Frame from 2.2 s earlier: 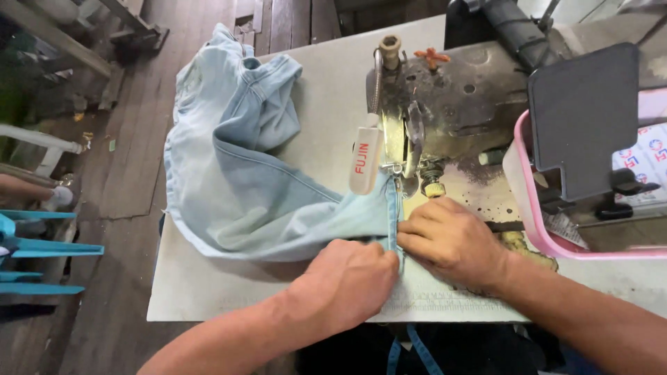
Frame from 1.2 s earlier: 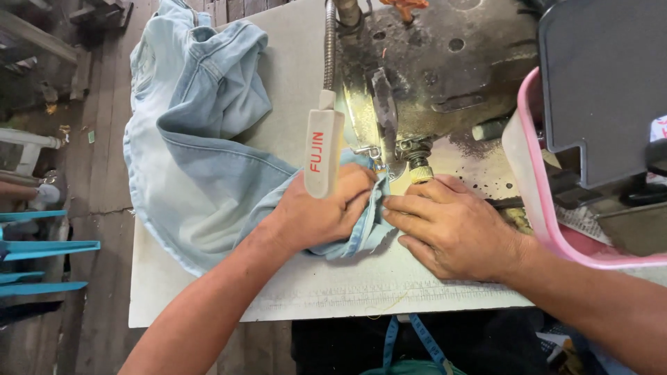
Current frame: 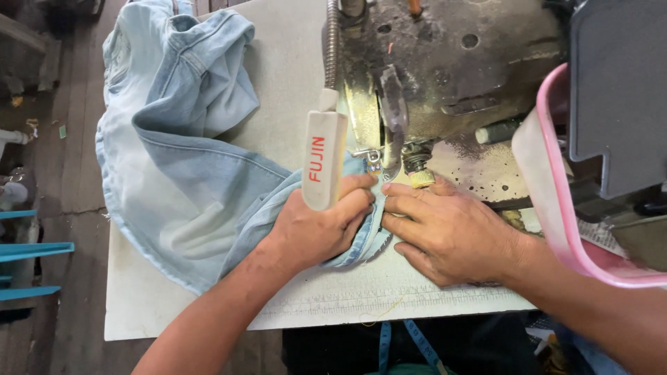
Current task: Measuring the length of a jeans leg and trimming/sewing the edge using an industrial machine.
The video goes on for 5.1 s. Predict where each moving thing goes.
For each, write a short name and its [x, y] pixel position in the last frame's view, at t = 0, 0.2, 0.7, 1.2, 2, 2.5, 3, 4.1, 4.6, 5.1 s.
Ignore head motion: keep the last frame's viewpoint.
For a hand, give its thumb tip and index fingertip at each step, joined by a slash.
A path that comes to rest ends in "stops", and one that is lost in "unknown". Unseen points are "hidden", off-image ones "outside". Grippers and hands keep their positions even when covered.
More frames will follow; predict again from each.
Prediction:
light blue jeans: [198, 161] [198, 157] [202, 154] [201, 157] [187, 150] [195, 173] [197, 178] [212, 163] [207, 161] [204, 160]
left hand: [366, 202]/[367, 202] [366, 203]/[372, 199] [371, 201]/[379, 191] [366, 193]/[376, 181] [334, 166]/[317, 153] [315, 261]/[322, 252] [337, 269]/[341, 277] [359, 205]/[371, 207] [362, 206]/[362, 216] [366, 204]/[372, 203]
right hand: [398, 243]/[383, 219] [399, 241]/[397, 228] [402, 240]/[400, 228] [396, 242]/[385, 213] [383, 198]/[385, 201] [382, 217]/[378, 217] [388, 248]/[384, 249] [396, 262]/[390, 252] [393, 263]/[388, 249] [398, 260]/[395, 249]

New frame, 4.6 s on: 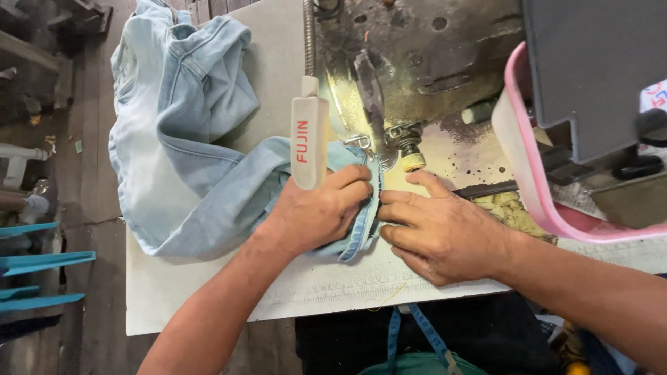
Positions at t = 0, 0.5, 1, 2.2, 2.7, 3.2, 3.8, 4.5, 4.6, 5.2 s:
light blue jeans: [206, 158] [204, 157] [211, 146] [196, 175] [209, 161] [210, 184] [207, 175] [205, 176] stops
left hand: [355, 194]/[357, 203] [360, 192]/[366, 191] [357, 193]/[371, 184] [345, 254]/[327, 231] [328, 240]/[325, 236] [353, 266]/[342, 276] [356, 250]/[345, 250] [351, 227]/[351, 229] [399, 295]/[378, 291] [355, 239]/[350, 245]
right hand: [388, 247]/[383, 234] [392, 244]/[389, 234] [395, 240]/[395, 230] [370, 204]/[371, 198] [382, 200]/[382, 198] [381, 232]/[375, 226] [396, 276]/[391, 276] [385, 273]/[388, 275] [397, 265]/[389, 257] [387, 264]/[394, 262]

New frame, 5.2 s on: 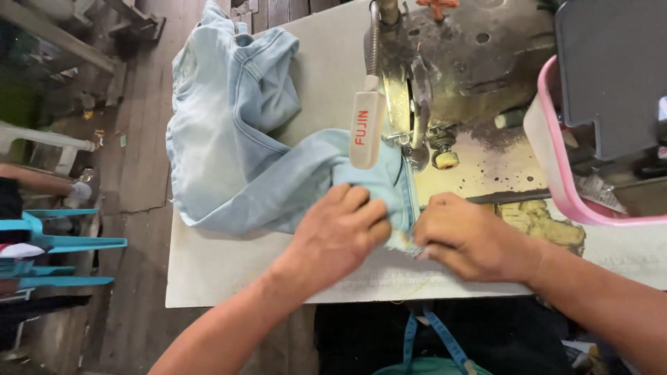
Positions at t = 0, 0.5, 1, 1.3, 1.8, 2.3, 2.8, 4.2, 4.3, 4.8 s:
light blue jeans: [258, 154] [259, 153] [267, 150] [266, 148] [263, 147] [260, 146] [257, 151] [250, 133] [250, 133] [253, 144]
left hand: [387, 224]/[382, 229] [399, 202]/[408, 202] [387, 198]/[391, 203] [389, 198]/[398, 204] [386, 198]/[398, 203] [385, 196]/[399, 199] [379, 196]/[393, 200] [372, 183]/[369, 168] [373, 167]/[369, 152] [376, 218]/[367, 226]
right hand: [416, 249]/[421, 248] [411, 260]/[427, 264] [413, 257]/[417, 261] [412, 257]/[415, 259] [410, 257]/[409, 259] [413, 255]/[409, 256] [410, 252]/[406, 254] [410, 186]/[412, 176] [409, 185]/[410, 176] [399, 204]/[401, 197]

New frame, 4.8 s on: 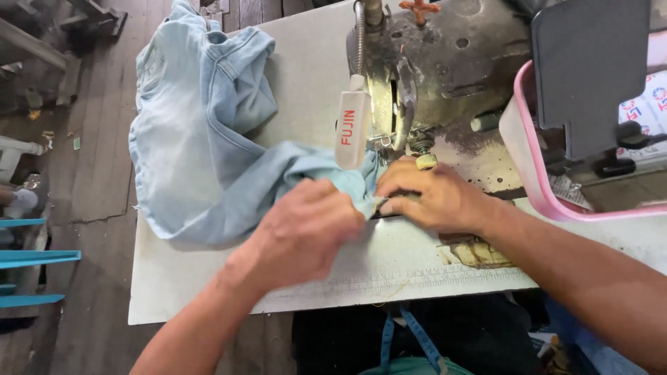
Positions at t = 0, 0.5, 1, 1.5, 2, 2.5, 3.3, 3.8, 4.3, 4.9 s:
light blue jeans: [229, 151] [237, 161] [243, 158] [242, 158] [238, 161] [241, 150] [230, 147] [232, 146] [241, 162] [246, 147]
left hand: [358, 226]/[349, 234] [375, 224]/[377, 225] [373, 196]/[389, 192] [378, 198]/[389, 200] [371, 202]/[389, 199] [360, 194]/[385, 192] [351, 192]/[349, 184] [345, 187]/[349, 193] [373, 204]/[386, 196] [376, 193]/[387, 178]
right hand: [379, 211]/[381, 205] [393, 243]/[399, 248] [396, 237]/[398, 242] [398, 237]/[397, 241] [394, 232]/[395, 239] [394, 224]/[393, 232] [382, 189]/[380, 191] [383, 189]/[384, 191] [390, 210]/[394, 219] [385, 204]/[384, 210]

